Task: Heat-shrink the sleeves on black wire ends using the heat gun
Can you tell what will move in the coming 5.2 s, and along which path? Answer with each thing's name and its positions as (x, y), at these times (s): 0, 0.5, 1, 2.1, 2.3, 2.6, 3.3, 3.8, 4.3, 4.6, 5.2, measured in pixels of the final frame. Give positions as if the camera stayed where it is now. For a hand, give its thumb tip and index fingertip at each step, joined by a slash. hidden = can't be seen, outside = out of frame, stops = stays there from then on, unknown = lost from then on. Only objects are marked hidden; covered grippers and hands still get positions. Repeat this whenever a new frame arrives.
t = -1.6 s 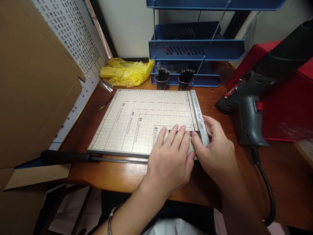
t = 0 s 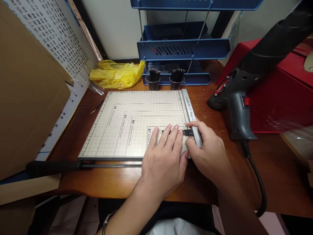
left hand: (186, 150)/(183, 131) (186, 150)/(183, 130) (186, 151)/(183, 130) (186, 150)/(184, 130) (186, 150)/(184, 130) (186, 151)/(184, 130) (182, 151)/(177, 131) (180, 153)/(176, 131) (179, 152)/(172, 129) (187, 163)/(172, 130) (186, 167)/(172, 130)
right hand: (191, 137)/(186, 127) (190, 136)/(186, 132) (190, 135)/(186, 132) (186, 131)/(186, 133) (186, 130)/(186, 133) (187, 130)/(187, 134) (187, 130)/(187, 133) (187, 131)/(187, 133) (187, 130)/(187, 132) (187, 130)/(187, 132) (199, 123)/(198, 118)

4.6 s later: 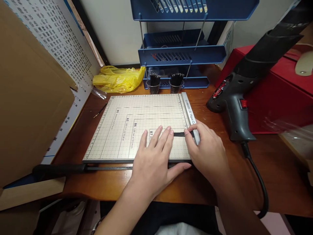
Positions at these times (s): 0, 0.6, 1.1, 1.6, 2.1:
black heat gun: (246, 79) (246, 79) (246, 79) (248, 76) (252, 75)
right hand: (187, 132)/(188, 134) (199, 125)/(198, 120) (228, 119)/(255, 101) (232, 119)/(244, 100) (258, 99)/(241, 102)

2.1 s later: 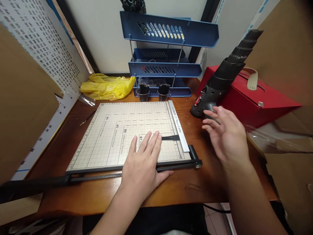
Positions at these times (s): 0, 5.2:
black heat gun: (218, 89) (254, 88)
left hand: (172, 167)/(162, 135) (123, 147)/(114, 174)
right hand: (223, 107)/(213, 109) (249, 102)/(262, 64)

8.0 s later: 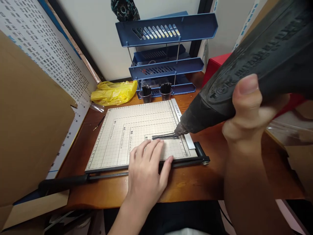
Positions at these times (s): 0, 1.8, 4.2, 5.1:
black heat gun: (247, 75) (248, 85) (229, 79) (229, 84)
bunch of short black wires: (165, 136) (166, 133) (168, 132) (173, 135)
left hand: (168, 156)/(164, 143) (159, 141)/(159, 130) (165, 118)/(152, 133) (165, 138)/(166, 142)
right hand: (240, 87)/(242, 54) (240, 87)/(260, 63) (234, 88)/(220, 71) (244, 65)/(196, 77)

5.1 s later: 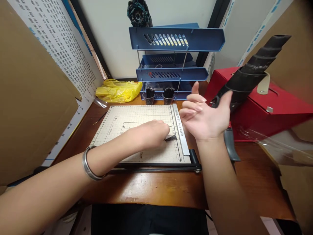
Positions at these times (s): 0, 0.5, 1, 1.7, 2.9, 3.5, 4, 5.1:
bunch of short black wires: (169, 138) (162, 117) (159, 116) (154, 118) (155, 120) (152, 116) (147, 116) (142, 110)
single short black wire: hidden hidden hidden hidden hidden hidden (153, 118) (160, 123)
left hand: (161, 141)/(161, 145) (165, 119)/(162, 124) (161, 118)/(166, 123) (158, 120)/(161, 121) (159, 121)/(163, 123) (155, 116)/(157, 117) (151, 114)/(151, 118) (146, 106)/(146, 107)
right hand: (243, 81)/(197, 87) (161, 110)/(161, 119) (156, 114)/(159, 124) (153, 115)/(156, 126) (151, 116)/(157, 126) (151, 115)/(153, 111) (156, 115)/(160, 122) (167, 128)/(167, 126)

